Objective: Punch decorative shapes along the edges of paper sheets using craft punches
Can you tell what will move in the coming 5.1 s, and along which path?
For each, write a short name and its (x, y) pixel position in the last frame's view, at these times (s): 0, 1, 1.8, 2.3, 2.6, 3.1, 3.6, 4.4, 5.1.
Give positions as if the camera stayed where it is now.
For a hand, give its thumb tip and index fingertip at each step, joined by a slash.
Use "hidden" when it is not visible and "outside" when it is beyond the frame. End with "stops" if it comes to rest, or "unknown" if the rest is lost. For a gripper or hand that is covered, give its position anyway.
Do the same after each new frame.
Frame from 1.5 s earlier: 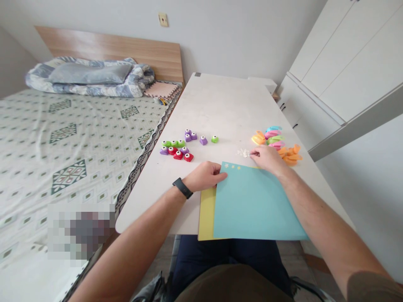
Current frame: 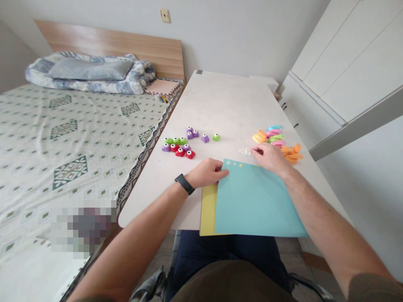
light blue paper sheet: (254, 198) (263, 220) (260, 216) (261, 219) (261, 218) (261, 219) (261, 218) (258, 207) (251, 201)
left hand: (228, 173)/(222, 179) (234, 179)/(228, 167) (223, 178)/(222, 172) (222, 179)/(219, 173) (221, 179)/(218, 173) (222, 179)/(218, 173) (221, 179)/(218, 173) (224, 169)/(219, 165) (226, 175)/(218, 181)
right hand: (253, 152)/(252, 155) (250, 181)/(250, 183) (244, 176)/(240, 174) (238, 169)/(228, 162) (255, 161)/(248, 154) (238, 176)/(227, 171) (253, 161)/(246, 154) (249, 170)/(248, 173) (225, 151)/(223, 148)

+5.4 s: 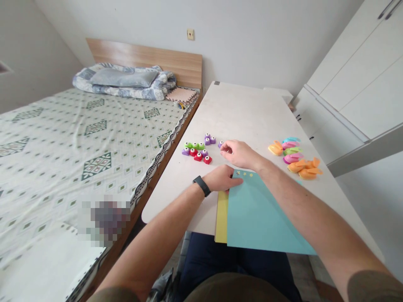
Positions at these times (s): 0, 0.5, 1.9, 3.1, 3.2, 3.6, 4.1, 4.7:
small green craft punch: (233, 145) (233, 145) (233, 145) (245, 144) (252, 148) (262, 159) (261, 166) (260, 169)
right hand: (223, 153)/(222, 153) (244, 144)/(244, 142) (242, 147)/(243, 142) (245, 143)/(247, 142) (253, 149)/(253, 144) (266, 160)/(261, 155) (263, 172)/(259, 161) (261, 175)/(256, 165)

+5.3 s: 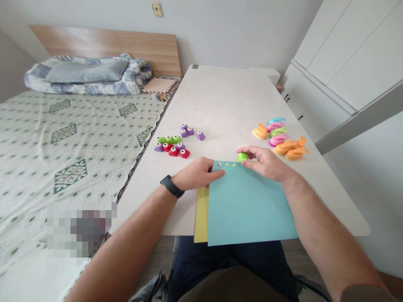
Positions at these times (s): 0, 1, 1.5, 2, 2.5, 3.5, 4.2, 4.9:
left hand: (225, 173)/(221, 180) (224, 172)/(222, 179) (225, 173)/(223, 179) (225, 173)/(221, 178) (225, 173)/(222, 179) (226, 175)/(220, 180) (228, 170)/(226, 167) (244, 174)/(241, 161)
right hand: (242, 163)/(237, 152) (241, 166)/(236, 154) (240, 169)/(235, 159) (240, 170)/(235, 161) stops

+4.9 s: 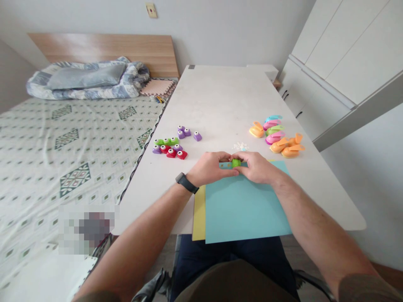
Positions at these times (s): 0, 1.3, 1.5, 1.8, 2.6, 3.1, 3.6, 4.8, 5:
small green craft punch: (236, 163) (236, 164) (235, 164) (237, 160) (243, 147) (242, 147) (241, 147) (245, 144) (246, 145)
left hand: (239, 173)/(236, 161) (238, 172)/(236, 164) (238, 173)/(235, 162) (235, 176)/(231, 159) (226, 170)/(225, 164) stops
right hand: (237, 170)/(230, 164) (235, 170)/(228, 163) (235, 171)/(227, 163) (235, 168)/(230, 159) (248, 140)/(242, 147) (245, 142)/(241, 146) (243, 144)/(240, 145) (249, 139)/(246, 142) (247, 140)/(247, 142)

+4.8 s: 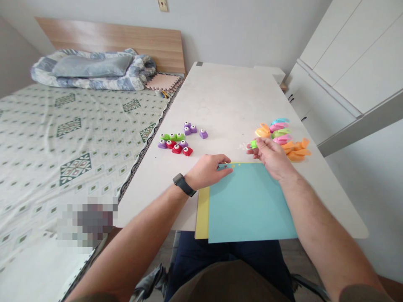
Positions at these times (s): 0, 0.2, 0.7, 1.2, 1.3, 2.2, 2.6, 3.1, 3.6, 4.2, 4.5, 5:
small green craft punch: (254, 144) (254, 145) (254, 145) (255, 145) (255, 145) (254, 145) (255, 145) (260, 142) (264, 141) (266, 140) stops
right hand: (258, 139)/(254, 143) (256, 141)/(255, 143) (255, 143)/(255, 144) (254, 143)/(254, 144) (254, 143)/(254, 143) (254, 143)/(255, 143) (254, 143)/(254, 143) (266, 134)/(259, 141) (272, 132)/(260, 138) (278, 130)/(259, 140) stops

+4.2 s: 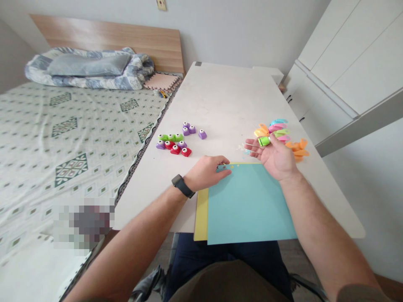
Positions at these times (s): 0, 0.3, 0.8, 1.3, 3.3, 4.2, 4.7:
right hand: (276, 131)/(258, 141) (278, 131)/(259, 141) (278, 131)/(259, 141) (278, 130)/(258, 141) (276, 135)/(269, 146) (263, 147)/(263, 141) (258, 144)/(260, 138)

